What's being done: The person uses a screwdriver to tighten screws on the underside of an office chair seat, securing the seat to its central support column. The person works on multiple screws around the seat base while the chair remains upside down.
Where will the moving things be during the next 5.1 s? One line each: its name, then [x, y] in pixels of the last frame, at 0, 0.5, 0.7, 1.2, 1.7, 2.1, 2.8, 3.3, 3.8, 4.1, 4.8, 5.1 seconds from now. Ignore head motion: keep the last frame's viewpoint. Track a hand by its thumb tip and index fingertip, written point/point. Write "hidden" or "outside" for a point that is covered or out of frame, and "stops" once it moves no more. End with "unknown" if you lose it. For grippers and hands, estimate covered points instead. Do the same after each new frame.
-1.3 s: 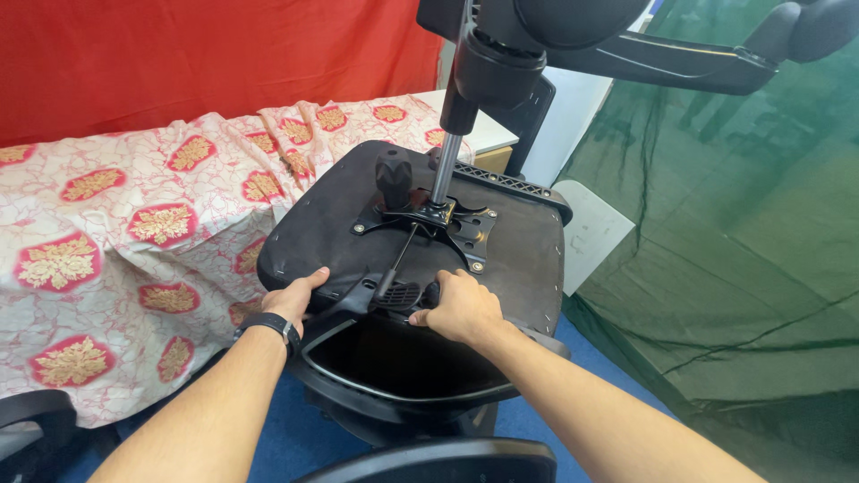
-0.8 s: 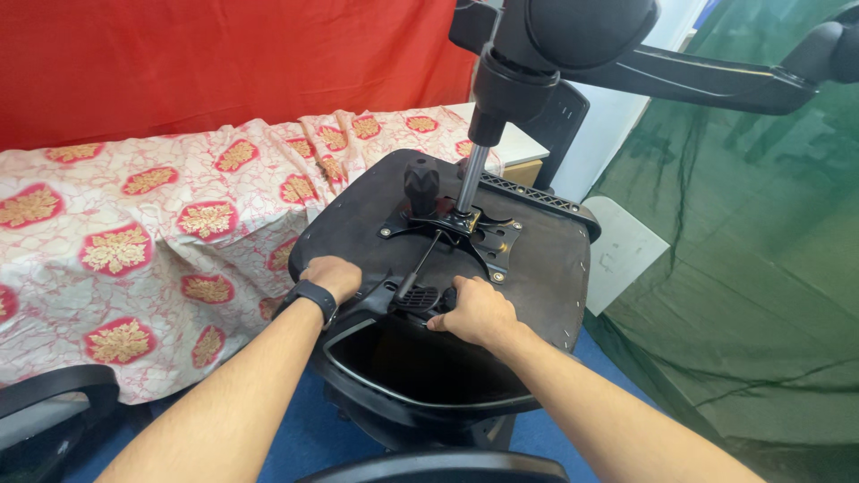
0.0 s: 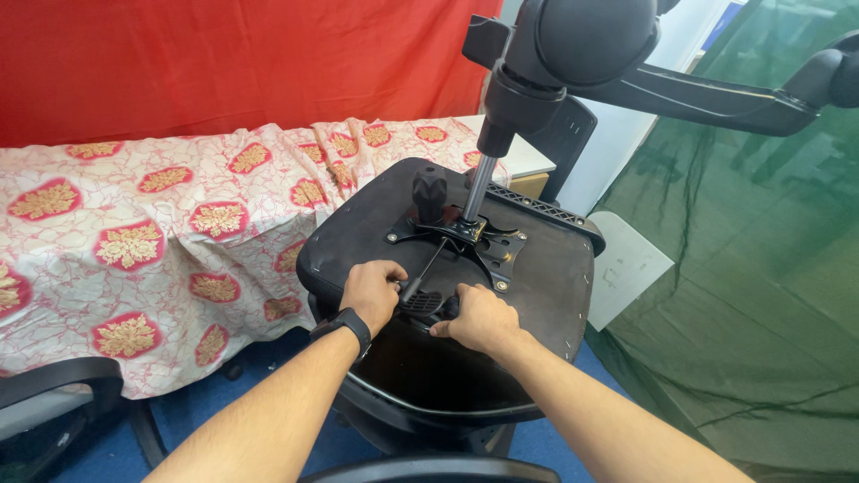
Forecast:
black-handled screwdriver: [450, 307] [450, 309] [450, 308] [478, 248] [408, 241] [408, 246] [408, 244] [413, 245] [415, 249] [412, 250] [401, 250] [398, 249]
left hand: [394, 283]/[403, 274] [396, 287]/[400, 278] [399, 292]/[404, 287] [389, 298]/[392, 288] [385, 301]/[385, 284] stops
right hand: [433, 335]/[461, 301] [432, 335]/[462, 303] [431, 335]/[461, 303] [454, 226]/[456, 202] [410, 228]/[406, 195] [411, 236]/[411, 205] [409, 232]/[409, 201] [414, 231]/[418, 201] [419, 233]/[422, 204] [414, 236]/[417, 207] [389, 221]/[411, 211] [386, 221]/[403, 208]

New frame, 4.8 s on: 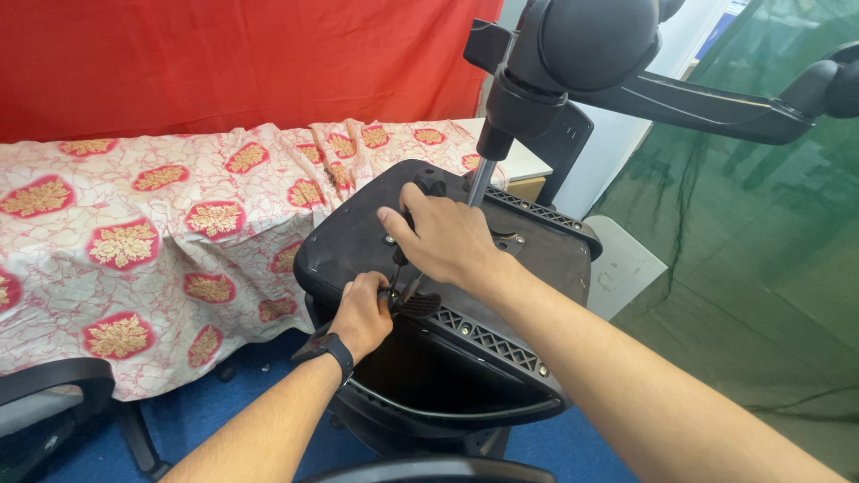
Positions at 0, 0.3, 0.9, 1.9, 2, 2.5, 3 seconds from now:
black-handled screwdriver: [401, 251] [398, 251] [393, 254] [444, 237] [463, 246] [516, 310] [508, 314]
left hand: [383, 301]/[384, 284] [383, 301]/[385, 284] [383, 303]/[388, 288] [382, 299]/[385, 281] [383, 299]/[383, 280] [395, 317]/[383, 290] [392, 309]/[382, 287]
right hand: [391, 222]/[412, 213] [387, 222]/[404, 209] [377, 216]/[393, 201] [473, 209]/[474, 217] [513, 219]/[505, 226] [550, 330]/[551, 316] [545, 348]/[542, 326]

